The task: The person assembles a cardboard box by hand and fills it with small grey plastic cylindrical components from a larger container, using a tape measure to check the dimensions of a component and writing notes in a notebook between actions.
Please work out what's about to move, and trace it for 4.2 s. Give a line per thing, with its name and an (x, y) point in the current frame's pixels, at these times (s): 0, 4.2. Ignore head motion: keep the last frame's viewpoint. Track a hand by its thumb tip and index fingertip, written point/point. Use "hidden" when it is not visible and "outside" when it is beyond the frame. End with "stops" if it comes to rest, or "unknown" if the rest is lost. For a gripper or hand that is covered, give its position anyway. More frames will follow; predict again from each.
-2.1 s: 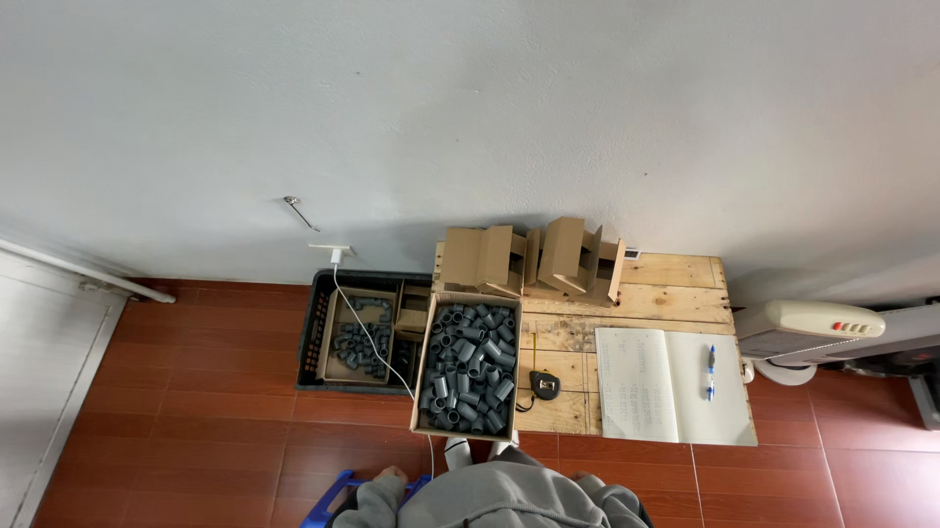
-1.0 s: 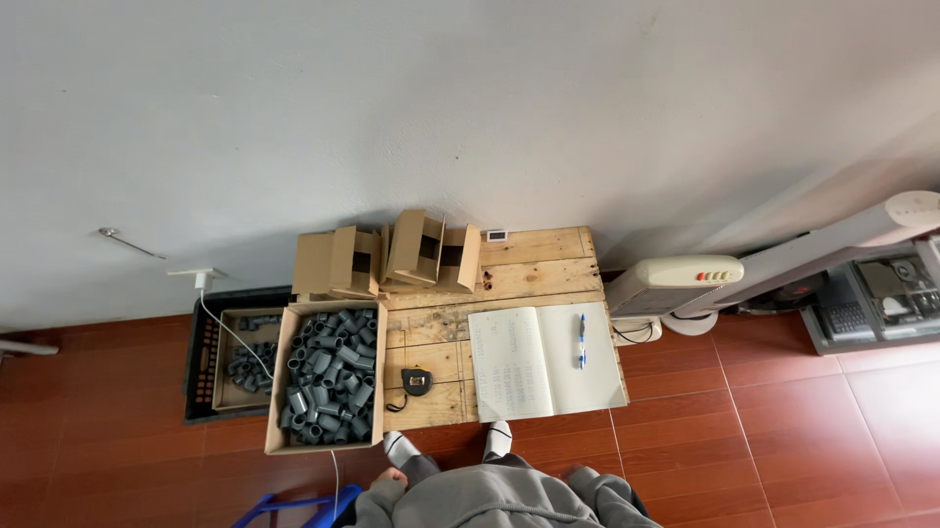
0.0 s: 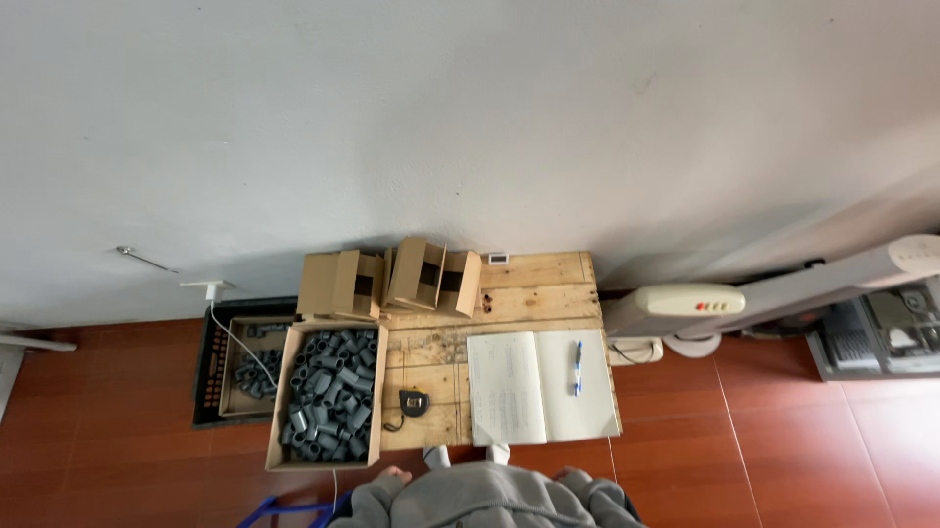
left hand: (422, 467)/(413, 476) (258, 482)/(252, 481)
right hand: (555, 482)/(550, 480) (623, 440)/(613, 434)

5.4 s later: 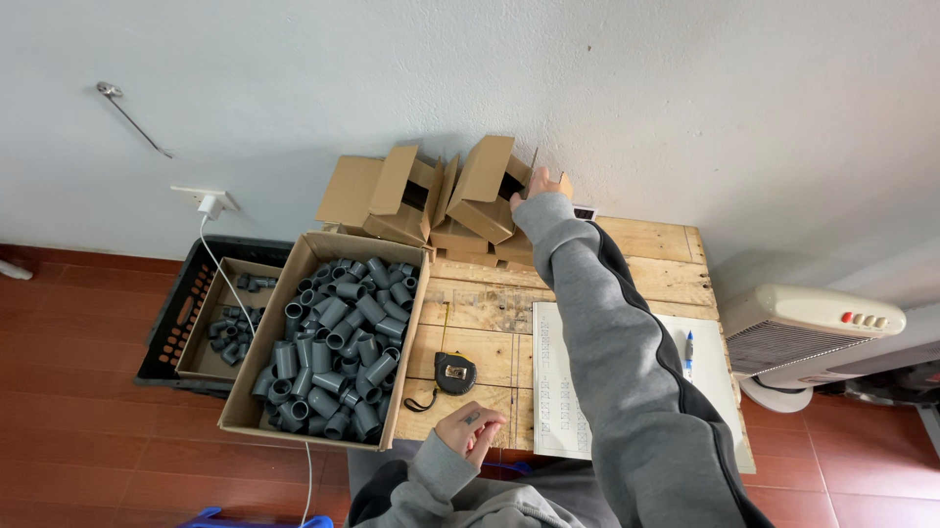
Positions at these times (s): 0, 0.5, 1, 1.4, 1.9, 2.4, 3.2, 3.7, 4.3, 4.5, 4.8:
small cardboard box: (489, 191) (539, 186) (559, 350) (545, 348) (544, 358) (549, 359) (543, 365) (548, 361) (551, 347) stops
left hand: (496, 424)/(505, 424) (490, 424)/(499, 420) (551, 408)/(554, 395) (513, 390)/(537, 364) (516, 403)/(523, 401) (538, 422)/(503, 371) (513, 425)/(523, 390) (535, 413)/(532, 383) (480, 430)/(490, 428) (481, 434)/(486, 429) (471, 428)/(470, 422)
right hand: (515, 195)/(534, 187) (585, 194)/(603, 182) (578, 311)/(575, 307) (574, 331)/(588, 321) (563, 382)/(578, 356) (600, 386)/(609, 372) (569, 408)/(591, 364) (588, 389)/(601, 359) (460, 368)/(447, 360) (377, 324)/(388, 305) (363, 316)/(375, 301)

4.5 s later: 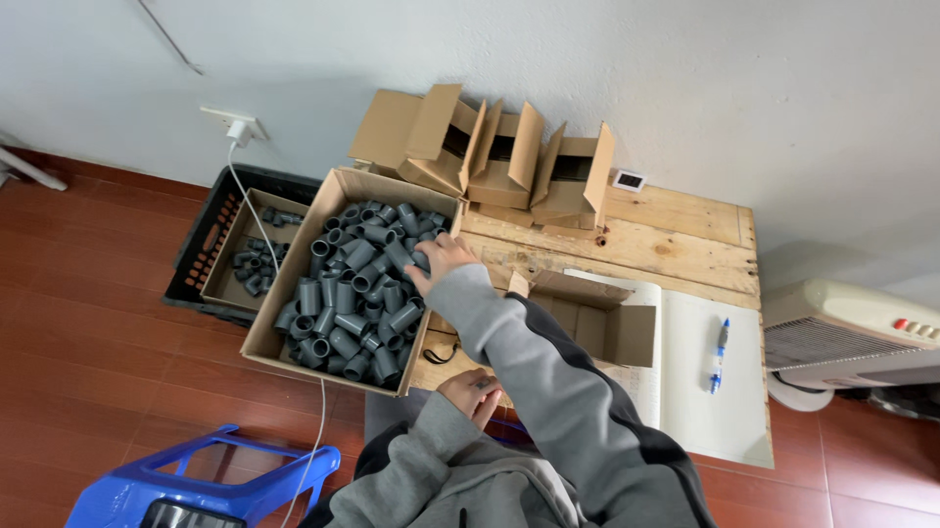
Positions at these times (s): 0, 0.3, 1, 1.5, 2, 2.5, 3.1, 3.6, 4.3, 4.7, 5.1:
black and yellow tape measure: (475, 330) (475, 330) (476, 332) (498, 342) (579, 390) (580, 397) stops
grey plastic pipe coupling: (420, 258) (403, 250) (592, 329) (589, 311) (585, 307) (594, 313) (593, 315) (592, 314) (587, 322) stops
left hand: (498, 392)/(503, 388) (489, 385)/(488, 379) (497, 347)/(477, 306) (517, 365)/(503, 314) (588, 424)/(589, 362) (591, 435)/(595, 377) stops
right hand: (406, 270)/(418, 252) (392, 260)/(405, 247) (576, 342)/(590, 314) (580, 325)/(589, 304) (585, 317)/(591, 293) (599, 324)/(603, 299) (595, 324)/(599, 299) (595, 325)/(598, 299) (593, 329)/(584, 301) stops

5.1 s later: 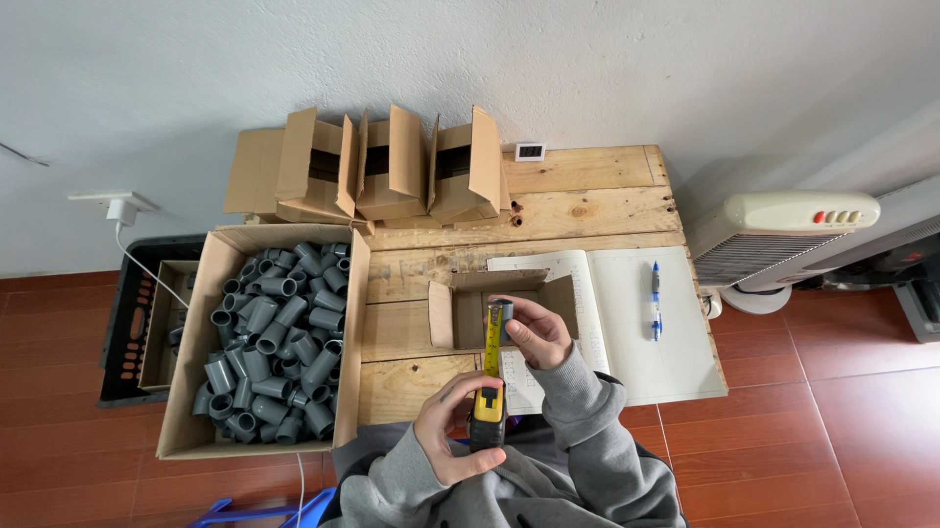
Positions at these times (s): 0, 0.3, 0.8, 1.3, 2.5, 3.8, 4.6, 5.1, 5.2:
black and yellow tape measure: (488, 415) (487, 415) (487, 416) (495, 421) (497, 421) (491, 413) (490, 412) (474, 410) (457, 397)
left hand: (505, 454)/(502, 385) (505, 454)/(501, 385) (506, 455)/(501, 385) (511, 461)/(509, 393) (512, 459)/(510, 391) (510, 451)/(502, 384) (510, 450)/(502, 384) (494, 440)/(479, 374) (481, 424)/(460, 366)
right hand: (510, 326)/(496, 300) (510, 326)/(496, 300) (518, 313)/(497, 292) (523, 307)/(493, 300) (523, 307)/(494, 301) (504, 327)/(512, 293) (503, 328)/(512, 295) (521, 315)/(515, 293) (527, 312)/(518, 294)

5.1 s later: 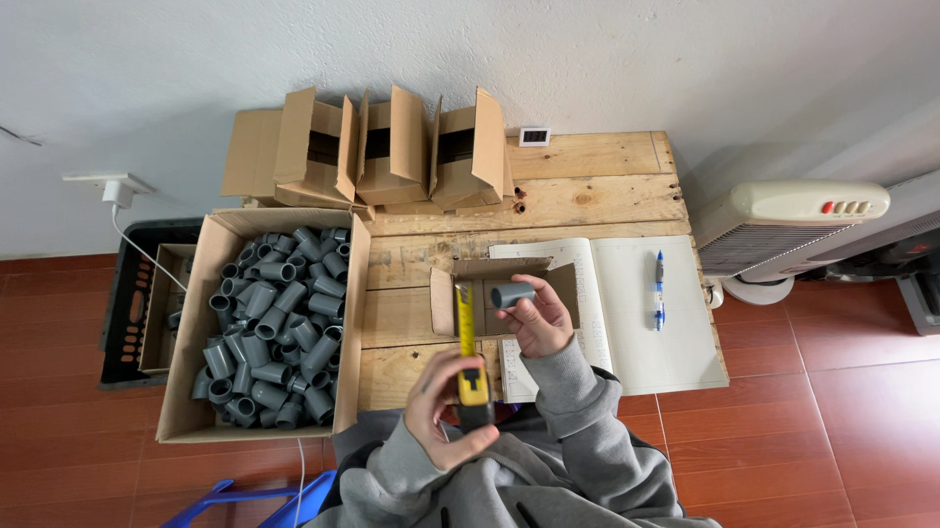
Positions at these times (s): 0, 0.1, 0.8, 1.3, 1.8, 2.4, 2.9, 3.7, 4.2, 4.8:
black and yellow tape measure: (474, 399) (458, 385) (411, 345) (407, 336) (409, 336) (409, 347) stops
blue and white pen: (660, 290) (660, 290) (660, 290) (660, 290) (660, 290) (660, 290) (660, 290) (654, 261) (667, 249) (636, 252)
grey plastic pipe coupling: (513, 295) (518, 294) (483, 296) (466, 318) (460, 324) hidden hidden (455, 326) stops
left hand: (494, 429)/(480, 362) (482, 412)/(460, 354) (441, 354)/(400, 322) (463, 344)/(437, 353) (463, 344)/(438, 358) (431, 358)/(415, 339) (425, 366)/(406, 330) (426, 360)/(421, 344) (431, 356)/(427, 346) (430, 353)/(428, 344)
right hand: (523, 303)/(517, 281) (529, 300)/(520, 282) (491, 300)/(492, 283) (460, 323)/(464, 318) (462, 312)/(465, 314) (357, 324)/(347, 320) (322, 321)/(318, 298) (641, 259)/(647, 257) (657, 250)/(661, 233) (606, 248)/(606, 254)

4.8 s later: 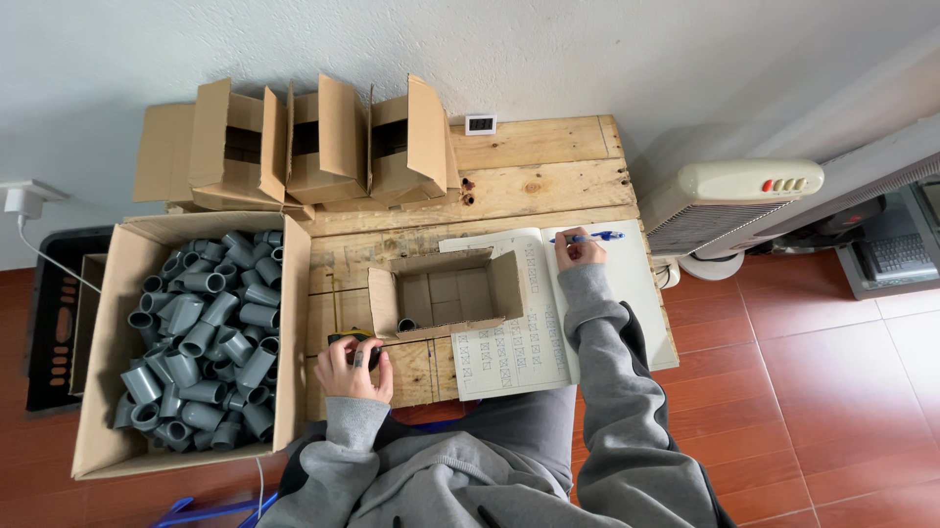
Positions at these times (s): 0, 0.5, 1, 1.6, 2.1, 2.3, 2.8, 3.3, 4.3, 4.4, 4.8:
black and yellow tape measure: (360, 352) (359, 353) (361, 352) (360, 355) (365, 354) (359, 353) (357, 353) (355, 353) (410, 410) (415, 411) (421, 410)
blue and white pen: (587, 238) (584, 236) (598, 266) (592, 274) stops
grey plastic pipe coupling: (258, 315) (258, 315) (258, 315) (258, 315) (258, 315) (258, 315) (261, 313) (407, 278) (441, 294) (439, 296) (437, 301)
left hand: (382, 354)/(379, 345) (382, 355)/(379, 345) (384, 355)/(380, 345) (382, 357)/(378, 348) (385, 360)/(381, 351) (388, 366)/(371, 335) (382, 362)/(371, 342) (382, 358)/(356, 328) (423, 446)/(417, 374) (428, 449)/(425, 377) (434, 449)/(436, 378)
right hand: (558, 236)/(558, 241) (555, 237)/(557, 245) (586, 242)/(583, 239) (620, 259)/(593, 246) (370, 276)/(352, 272) (257, 323)/(255, 316) (275, 329)/(251, 305) (401, 299)/(401, 262) (437, 305)/(438, 280) (444, 308)/(438, 282) (446, 310)/(436, 285)

